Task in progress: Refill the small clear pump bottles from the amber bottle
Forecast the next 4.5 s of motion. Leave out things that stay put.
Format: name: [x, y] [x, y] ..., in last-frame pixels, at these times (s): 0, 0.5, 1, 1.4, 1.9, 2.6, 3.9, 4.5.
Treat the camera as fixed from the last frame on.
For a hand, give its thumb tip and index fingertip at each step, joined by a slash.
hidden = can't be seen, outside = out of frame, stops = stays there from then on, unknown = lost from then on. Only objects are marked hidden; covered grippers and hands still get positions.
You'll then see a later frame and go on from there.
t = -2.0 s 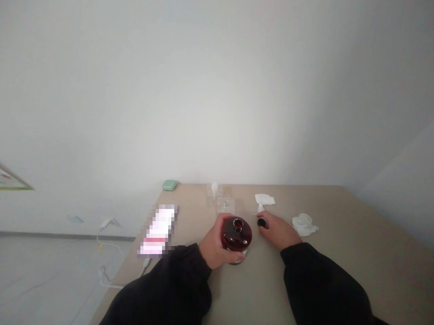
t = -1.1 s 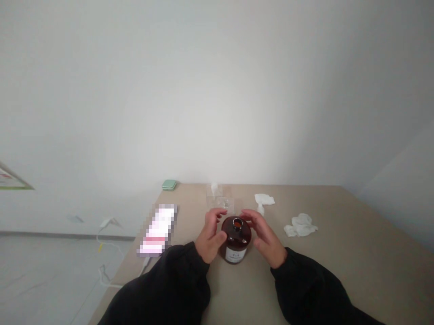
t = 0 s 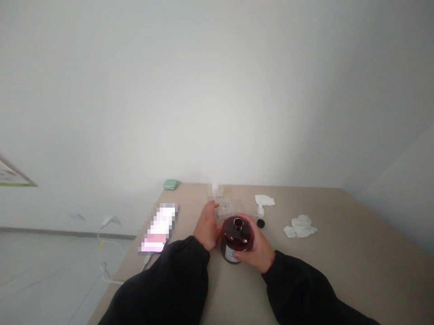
amber bottle with white label: [237, 238] [253, 232] [254, 232] [257, 236] stops
clear square bottle: [225, 209] [225, 220] [227, 230] [228, 237] stops
left hand: [225, 220]/[220, 205] [223, 232]/[218, 203] [226, 249]/[227, 214] [234, 256]/[230, 222] stops
right hand: [233, 254]/[235, 216] [245, 241]/[251, 208] [250, 249]/[249, 214] [256, 253]/[246, 218] [260, 255]/[246, 221] [260, 251]/[243, 219] stops

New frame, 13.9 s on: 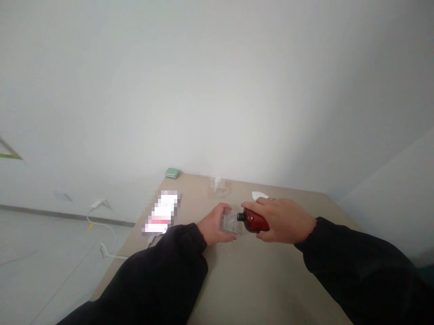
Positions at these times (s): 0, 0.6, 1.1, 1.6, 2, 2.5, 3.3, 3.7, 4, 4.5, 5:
amber bottle with white label: [258, 221] [258, 221] [258, 219] [273, 229] [277, 218] [245, 184] [238, 187] stops
crumpled white tissue: hidden hidden hidden [298, 218] [298, 218] [298, 218] [298, 218] [298, 218] [295, 220] [294, 213] [242, 226]
left hand: [236, 240]/[231, 211] [236, 240]/[231, 211] [236, 238]/[230, 209] [237, 230]/[228, 206] [235, 232]/[229, 207] [236, 237]/[230, 211] [238, 240]/[230, 214] [237, 240]/[231, 213] [238, 240]/[232, 214] [239, 241]/[232, 215] [243, 244]/[235, 215]
right hand: [260, 232]/[244, 206] [260, 233]/[244, 206] [259, 233]/[248, 202] [269, 230]/[270, 200] [274, 216]/[278, 195] [243, 182]/[252, 169] [242, 183]/[252, 171] [296, 208]/[289, 204] [286, 224]/[288, 216] [287, 216]/[283, 212] [236, 226]/[233, 219]

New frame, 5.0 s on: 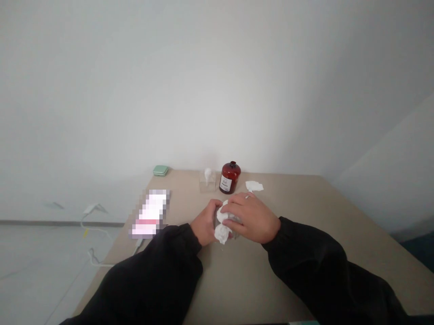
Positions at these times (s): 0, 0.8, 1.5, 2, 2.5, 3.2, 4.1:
clear square bottle: [227, 223] [222, 226] [229, 232] [225, 227] [229, 224] stops
crumpled white tissue: [223, 225] [215, 220] [214, 228] [217, 215] [280, 185] [291, 200] [291, 200]
white pump head: [249, 195] [249, 195] [249, 195] [249, 195] [249, 195] [252, 198] [264, 194]
left hand: [233, 238]/[224, 209] [233, 237]/[227, 208] [235, 245]/[228, 210] [236, 240]/[224, 206] [235, 240]/[221, 197] stops
right hand: [224, 221]/[222, 214] [224, 212]/[226, 210] [235, 226]/[225, 228] [225, 215]/[226, 215] [282, 181]/[281, 181] [258, 199]/[247, 196] [260, 199]/[258, 190]

